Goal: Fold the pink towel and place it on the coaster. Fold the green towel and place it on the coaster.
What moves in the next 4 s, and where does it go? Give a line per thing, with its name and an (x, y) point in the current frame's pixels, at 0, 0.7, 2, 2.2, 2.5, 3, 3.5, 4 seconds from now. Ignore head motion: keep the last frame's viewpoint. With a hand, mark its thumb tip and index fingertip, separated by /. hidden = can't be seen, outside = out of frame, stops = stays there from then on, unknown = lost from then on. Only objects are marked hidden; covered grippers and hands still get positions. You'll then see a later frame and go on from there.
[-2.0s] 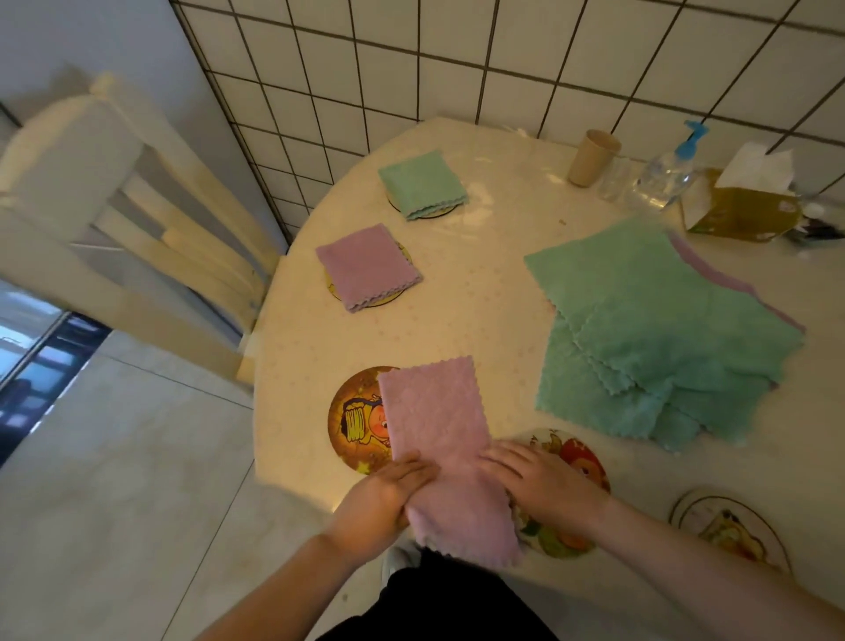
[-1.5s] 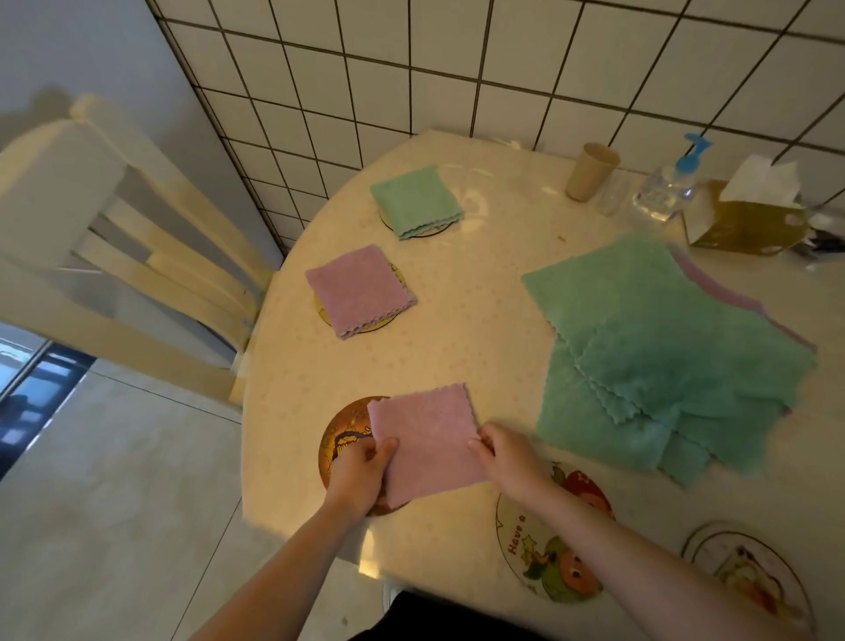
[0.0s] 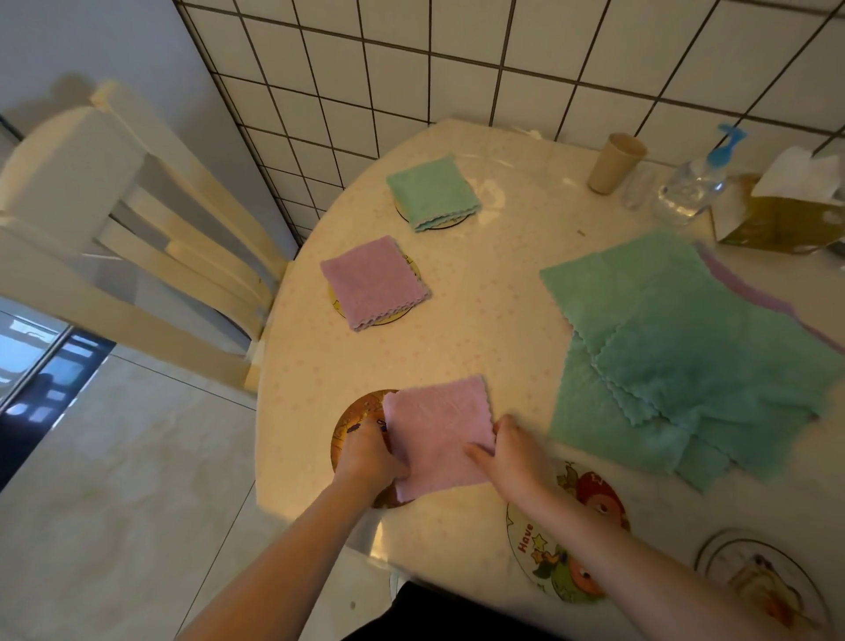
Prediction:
lilac-pink towel: (440, 436) (393, 433) (385, 451) stops
green towel with pink reverse: (706, 341) (706, 341) (706, 341) (706, 341) (708, 351) (726, 335) (704, 324) (677, 522)
left hand: (408, 464)/(382, 439) (359, 435)/(355, 430) (536, 455)/(545, 445) (654, 462)/(656, 444) (708, 462)/(715, 424) (680, 369)/(683, 356) (651, 360)/(663, 339) (666, 487)/(639, 497)
right hand: (467, 441)/(494, 439) (440, 442)/(452, 442) (650, 500)/(641, 485) (739, 506)/(742, 484) (770, 508)/(775, 489) outside outside outside

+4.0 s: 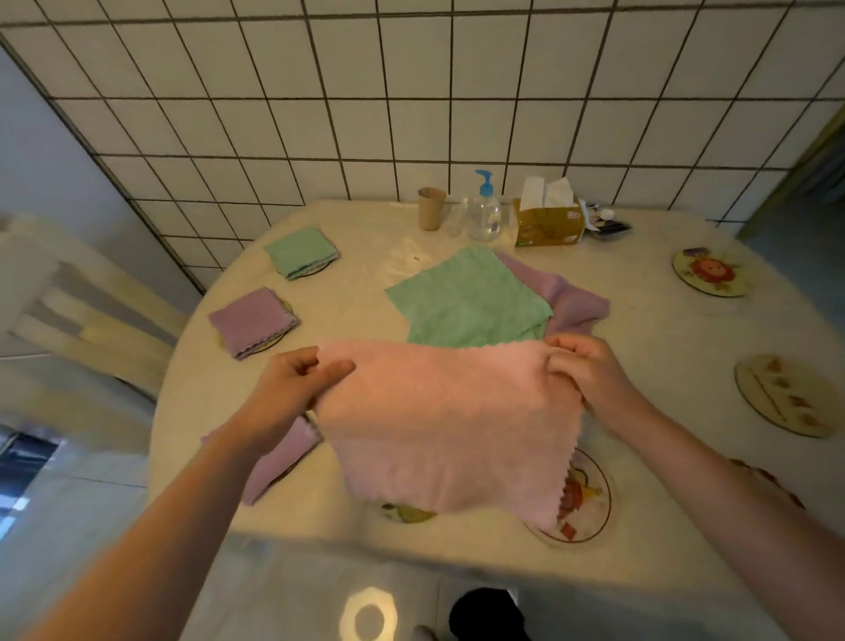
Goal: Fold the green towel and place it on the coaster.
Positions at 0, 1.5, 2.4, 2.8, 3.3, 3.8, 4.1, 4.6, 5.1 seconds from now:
green towel with pink reverse: (452, 423) (437, 434) (433, 421) (437, 411) (437, 396) (436, 397) (436, 396) (446, 386) (435, 389)
left hand: (356, 360)/(353, 376) (402, 505)/(403, 488) (378, 518)/(370, 499) (358, 465)/(363, 464) (365, 370)/(360, 386) (366, 365)/(366, 374) (365, 362)/(354, 365) (415, 396)/(414, 386) (430, 453)/(429, 421)
right hand: (547, 364)/(555, 370) (492, 499)/(498, 494) (506, 453)/(507, 455) (520, 442)/(513, 436) (505, 361)/(510, 358) (499, 356)/(506, 353) (499, 355)/(507, 349) (495, 383)/(490, 372) (535, 436)/(491, 418)

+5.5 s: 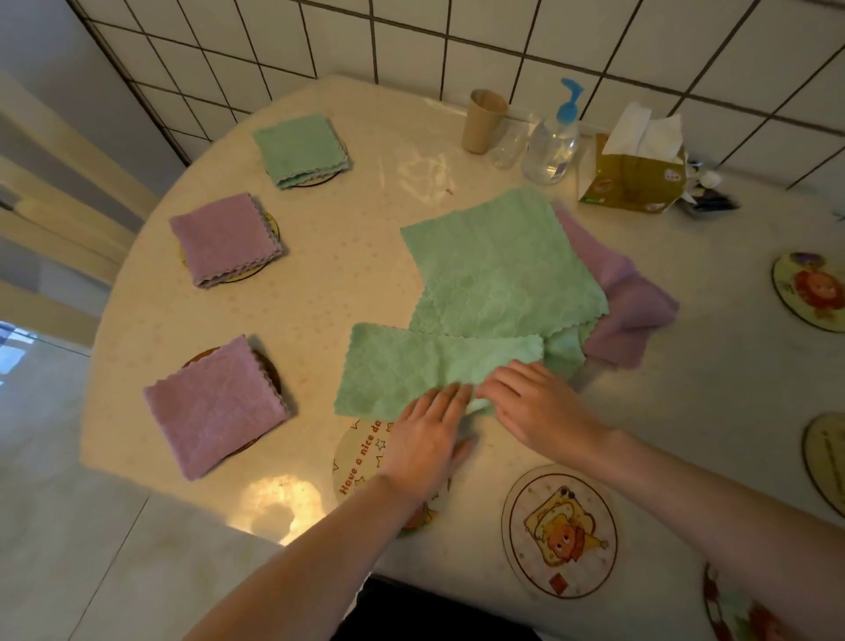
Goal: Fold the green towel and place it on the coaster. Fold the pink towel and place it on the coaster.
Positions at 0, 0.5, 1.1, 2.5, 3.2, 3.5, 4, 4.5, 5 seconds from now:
green towel with pink reverse: (436, 371) (439, 429) (407, 450) (386, 406) (385, 478) (392, 476) stops
left hand: (473, 437)/(464, 394) (429, 481)/(451, 454) (367, 496)/(389, 476) (360, 387)/(339, 393) (337, 472)/(327, 469) (325, 477)/(317, 435) (460, 398)/(470, 367) (513, 358)/(498, 317) (479, 324)/(477, 308)
right hand: (502, 407)/(479, 396) (510, 405)/(458, 399) (475, 468)/(438, 456) (403, 392)/(431, 393) (424, 455)/(430, 435) (470, 465)/(458, 438) (591, 385)/(579, 371) (583, 322)/(584, 316) (591, 263)/(577, 265)

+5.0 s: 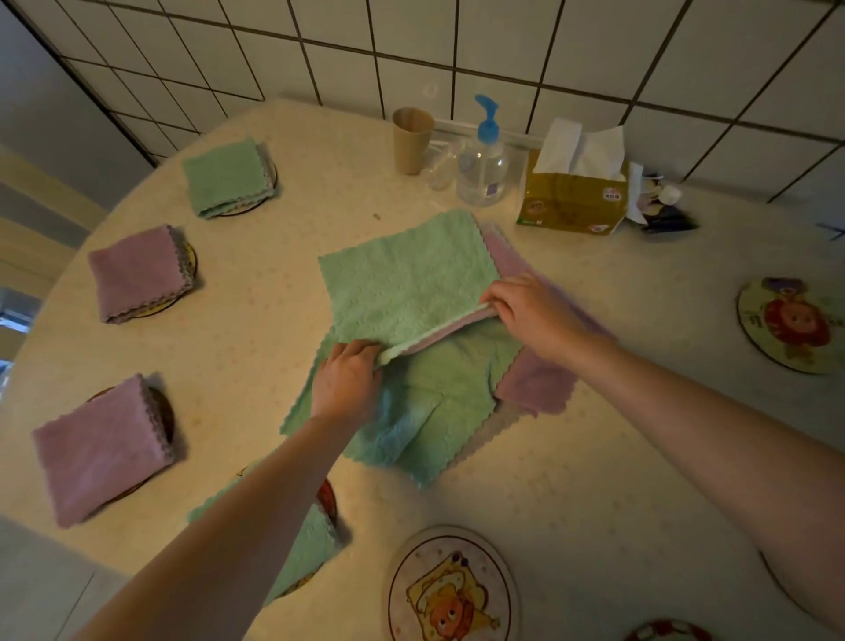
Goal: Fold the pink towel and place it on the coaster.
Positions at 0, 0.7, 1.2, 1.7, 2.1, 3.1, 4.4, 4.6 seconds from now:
pink towel with green reverse: (412, 284) (466, 424) (461, 640) (473, 604) (472, 557) (471, 541) (475, 546) (477, 564)
left hand: (376, 364)/(381, 345) (356, 482)/(392, 448) outside (362, 570)/(347, 580) (380, 491)/(368, 516) (373, 478)/(364, 474) (342, 605)/(380, 560) (356, 587)/(384, 555)
right hand: (494, 298)/(483, 300) (581, 513)/(566, 489) outside outside (603, 552)/(603, 553) (593, 520)/(596, 528) outside/(535, 611) outside/(542, 639)

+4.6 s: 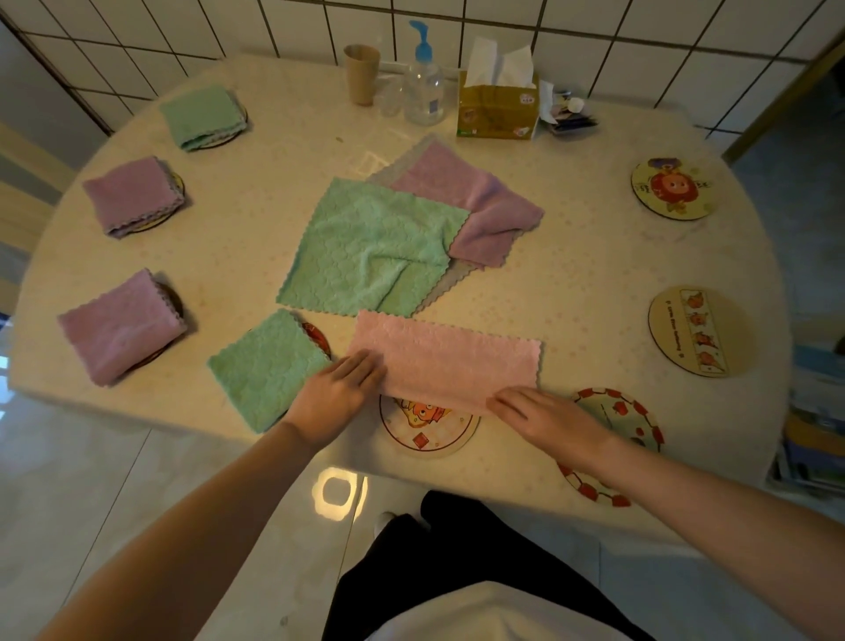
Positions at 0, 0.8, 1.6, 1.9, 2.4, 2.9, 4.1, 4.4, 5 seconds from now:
pink towel with green reverse: (445, 363) (429, 432) (435, 427) (422, 393) (415, 393) (415, 395) (410, 391) (414, 391) (434, 404)
left hand: (353, 387)/(373, 366) (417, 485)/(435, 463) (401, 464)/(422, 450) (380, 411)/(388, 432) (382, 419)/(377, 440) (367, 386)/(360, 399) (371, 383)/(352, 387) (374, 379)/(366, 384) (382, 412)/(372, 408)
right hand: (548, 437)/(497, 402) (469, 542)/(465, 533) (497, 456)/(465, 428) (456, 386)/(471, 398) (447, 362)/(446, 360) (430, 345)/(426, 332) (446, 379)/(467, 377) (442, 397)/(461, 392) (475, 400)/(485, 386)

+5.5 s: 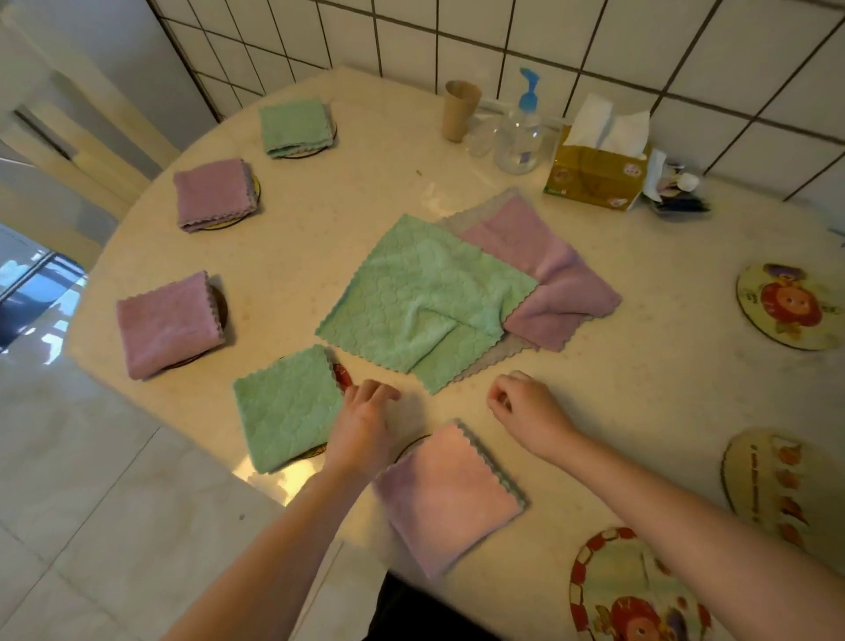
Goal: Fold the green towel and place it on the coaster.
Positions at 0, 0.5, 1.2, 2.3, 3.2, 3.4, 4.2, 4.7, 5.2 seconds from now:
green quilted towel with pink reverse: (425, 300) (424, 289) (436, 268) (673, 509) (636, 458) (633, 458) (644, 441) (637, 387) (630, 389)
left hand: (378, 423)/(396, 396) (397, 356)/(403, 350) (352, 292)/(364, 277) (572, 556)/(588, 545) (545, 418)/(542, 415) (546, 414)/(537, 410) (551, 398)/(545, 403) (633, 453)/(636, 405) (579, 436)/(555, 388)
right hand: (490, 401)/(493, 405) (425, 370)/(429, 374) (508, 306)/(493, 289) (811, 583)/(808, 578) (724, 416)/(727, 414) (715, 416)/(720, 411) (747, 404)/(742, 407) (707, 440)/(679, 410) (709, 494)/(670, 443)

